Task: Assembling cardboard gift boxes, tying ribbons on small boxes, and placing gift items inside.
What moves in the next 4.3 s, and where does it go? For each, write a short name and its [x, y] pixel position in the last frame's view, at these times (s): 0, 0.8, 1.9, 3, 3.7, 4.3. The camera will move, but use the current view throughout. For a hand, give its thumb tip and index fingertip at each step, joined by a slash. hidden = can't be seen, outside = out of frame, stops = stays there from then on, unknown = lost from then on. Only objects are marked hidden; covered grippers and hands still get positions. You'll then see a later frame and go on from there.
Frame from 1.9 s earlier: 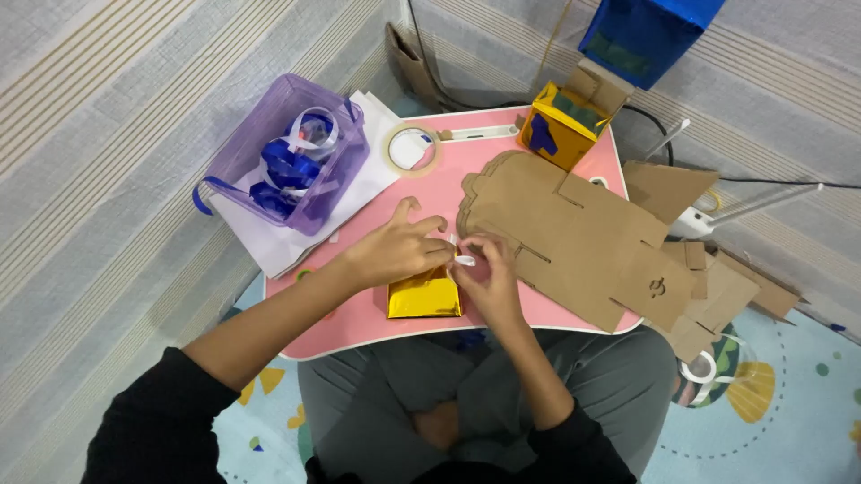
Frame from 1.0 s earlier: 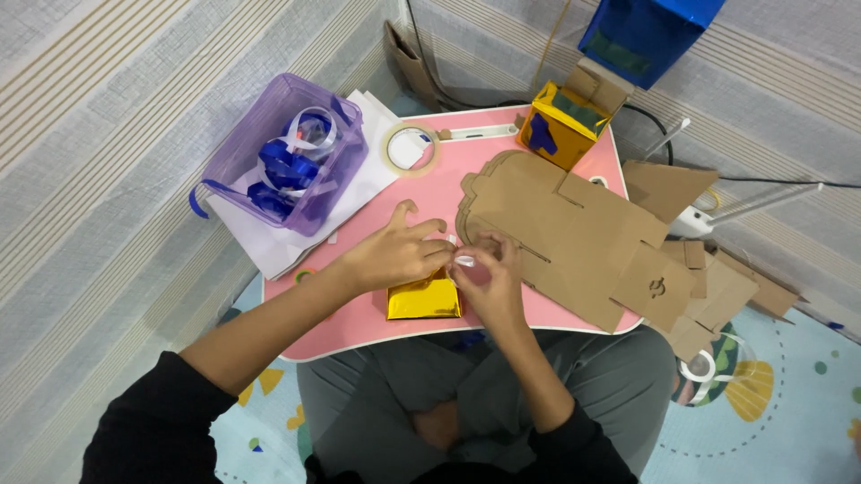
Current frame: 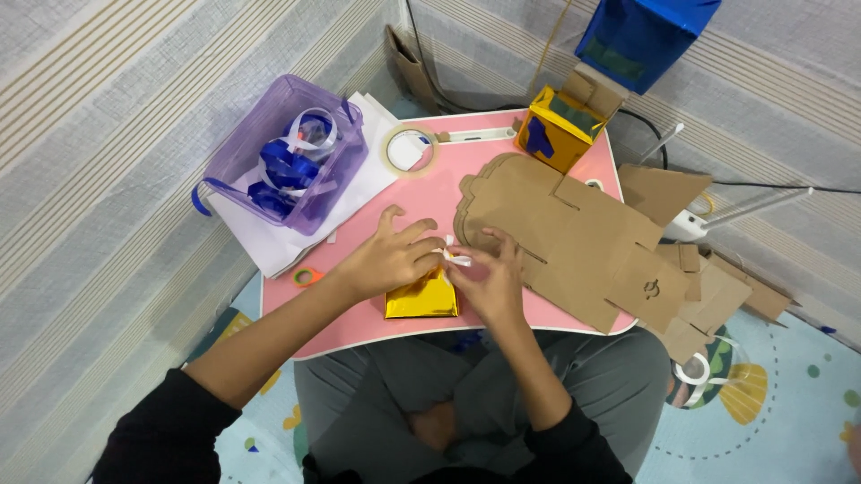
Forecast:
gold gift box with white ribbon bow: [421, 288] [425, 287] [429, 282] [425, 311] [425, 345] [400, 357]
left hand: [437, 261]/[436, 253] [430, 265]/[434, 257] [418, 272]/[427, 272] [404, 309]/[370, 270] [415, 367]/[378, 340] [361, 354]/[325, 318]
right hand: [446, 270]/[449, 251] [449, 265]/[449, 248] [459, 251]/[455, 246] [474, 291]/[480, 273] [486, 336]/[490, 317] [499, 314]/[470, 287]

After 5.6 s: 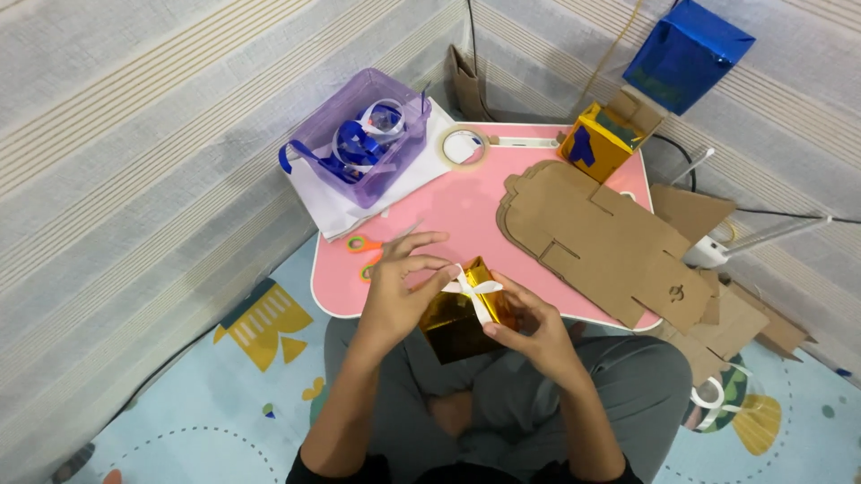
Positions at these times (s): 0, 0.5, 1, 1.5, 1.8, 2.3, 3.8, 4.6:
gold gift box with white ribbon bow: [468, 312] [469, 314] [469, 317] [468, 315] [469, 312] [486, 296] [670, 219] [651, 171]
left hand: [459, 272]/[457, 271] [464, 267]/[458, 263] [458, 266]/[463, 261] [453, 259]/[462, 256] [477, 285]/[477, 245] [501, 291]/[474, 233] [477, 283]/[476, 266] [481, 279]/[488, 267]
right hand: [484, 333]/[497, 274] [493, 333]/[503, 278] [498, 337]/[506, 281] [495, 337]/[503, 280] [495, 337]/[507, 282] [515, 325]/[529, 274] [686, 264]/[706, 234] [646, 204]/[654, 193]

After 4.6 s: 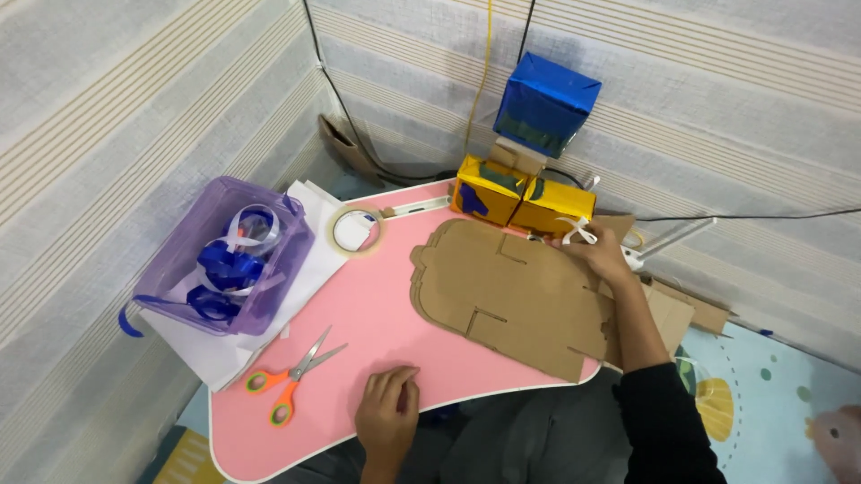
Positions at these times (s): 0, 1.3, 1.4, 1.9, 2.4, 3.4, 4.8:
right hand: [559, 245]/[564, 230] [585, 231]/[594, 195] [585, 231]/[594, 197] [581, 236]/[591, 189] [582, 229]/[586, 205] [589, 236]/[593, 211] [594, 238]/[592, 211]

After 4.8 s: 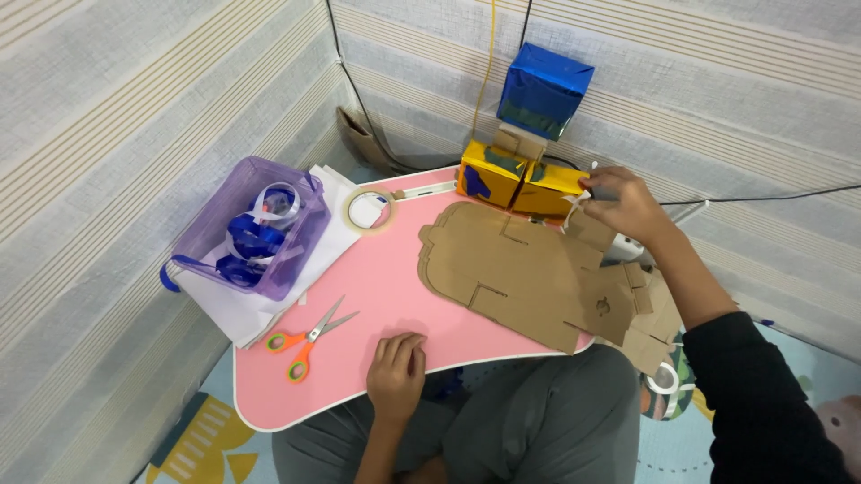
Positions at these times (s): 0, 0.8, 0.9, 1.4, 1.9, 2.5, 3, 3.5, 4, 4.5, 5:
gold gift box with blue bow: [491, 176] [491, 176] [491, 176] [491, 176] [491, 176] [491, 176] [469, 173] [469, 168] [468, 164] [475, 168] [480, 173]
left hand: [415, 348]/[418, 337] [414, 351]/[417, 338] [413, 351]/[417, 338] [412, 351]/[417, 338] [417, 349]/[420, 336] [450, 169]/[435, 144] [463, 166]/[451, 142] [460, 169]/[438, 135] [464, 176]/[443, 145] [468, 179]/[448, 150] [464, 188]/[436, 146]
right hand: [586, 208]/[584, 184] [578, 214]/[624, 151] [579, 210]/[612, 147] [576, 211]/[589, 162] [586, 207]/[592, 164] [564, 214]/[586, 169] [564, 223]/[582, 179] [552, 219]/[582, 169] [552, 215]/[566, 190] [524, 204]/[549, 188] [554, 221]/[581, 169]

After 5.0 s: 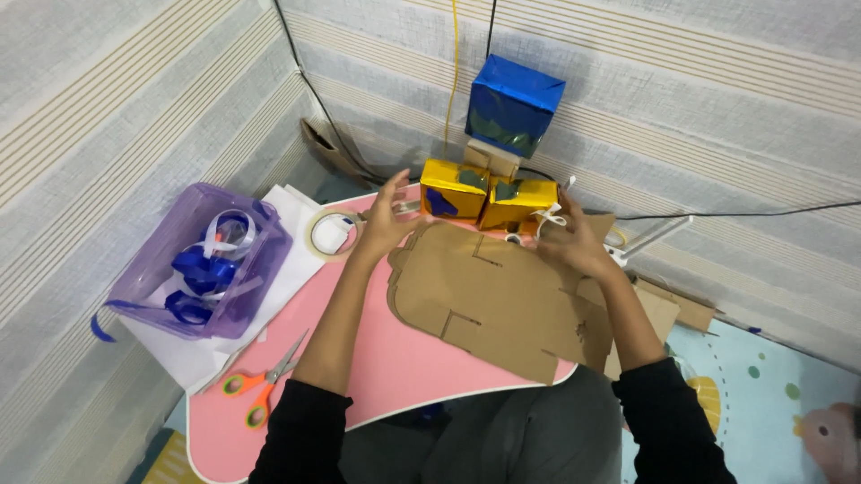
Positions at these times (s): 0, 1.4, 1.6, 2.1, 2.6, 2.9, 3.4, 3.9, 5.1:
orange-handled scissors: [269, 378] [269, 378] [269, 378] [269, 378] [269, 378] [259, 410] [294, 329] [393, 221] [386, 244]
flat cardboard box template: [490, 302] [498, 309] [496, 303] [508, 317] [471, 337] [482, 350] [463, 380] [421, 408] [352, 400]
left hand: [437, 217]/[406, 170] [405, 286]/[391, 265] [405, 307]/[389, 288] [400, 333]/[391, 311] [306, 406]/[302, 382] [256, 429]/[241, 408] [293, 347]/[281, 333] [390, 226]/[388, 226] [272, 437]/[237, 411]
right hand: [534, 248]/[561, 191] [578, 329]/[601, 323] [584, 334]/[602, 324] [624, 341]/[633, 321] [599, 358]/[604, 338] [590, 359]/[593, 342] [576, 411]/[586, 376] [522, 426]/[532, 395] [414, 289]/[405, 269]

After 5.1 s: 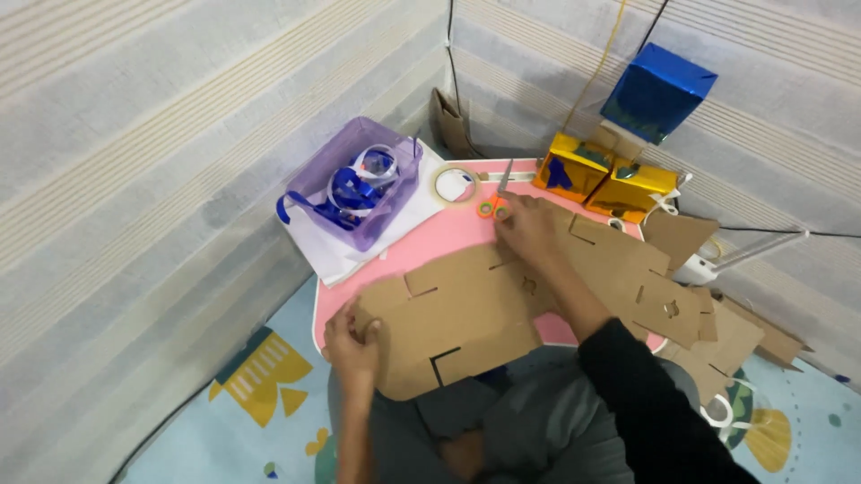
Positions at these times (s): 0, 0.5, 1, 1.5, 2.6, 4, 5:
flat cardboard box template: [451, 319] [447, 323] [451, 326] [474, 332] [462, 334] [487, 392] [473, 283]
left hand: [381, 331]/[359, 302] [378, 334]/[355, 307] [363, 330]/[354, 316] [407, 290]/[399, 266] [367, 360]/[343, 345] [453, 391]/[444, 355] [434, 289]/[391, 242]
right hand: [515, 243]/[510, 224] [504, 223]/[504, 205] [575, 337]/[570, 306] [570, 320]/[556, 292] [567, 342]/[578, 325] [565, 391]/[555, 368] [498, 291]/[528, 248]

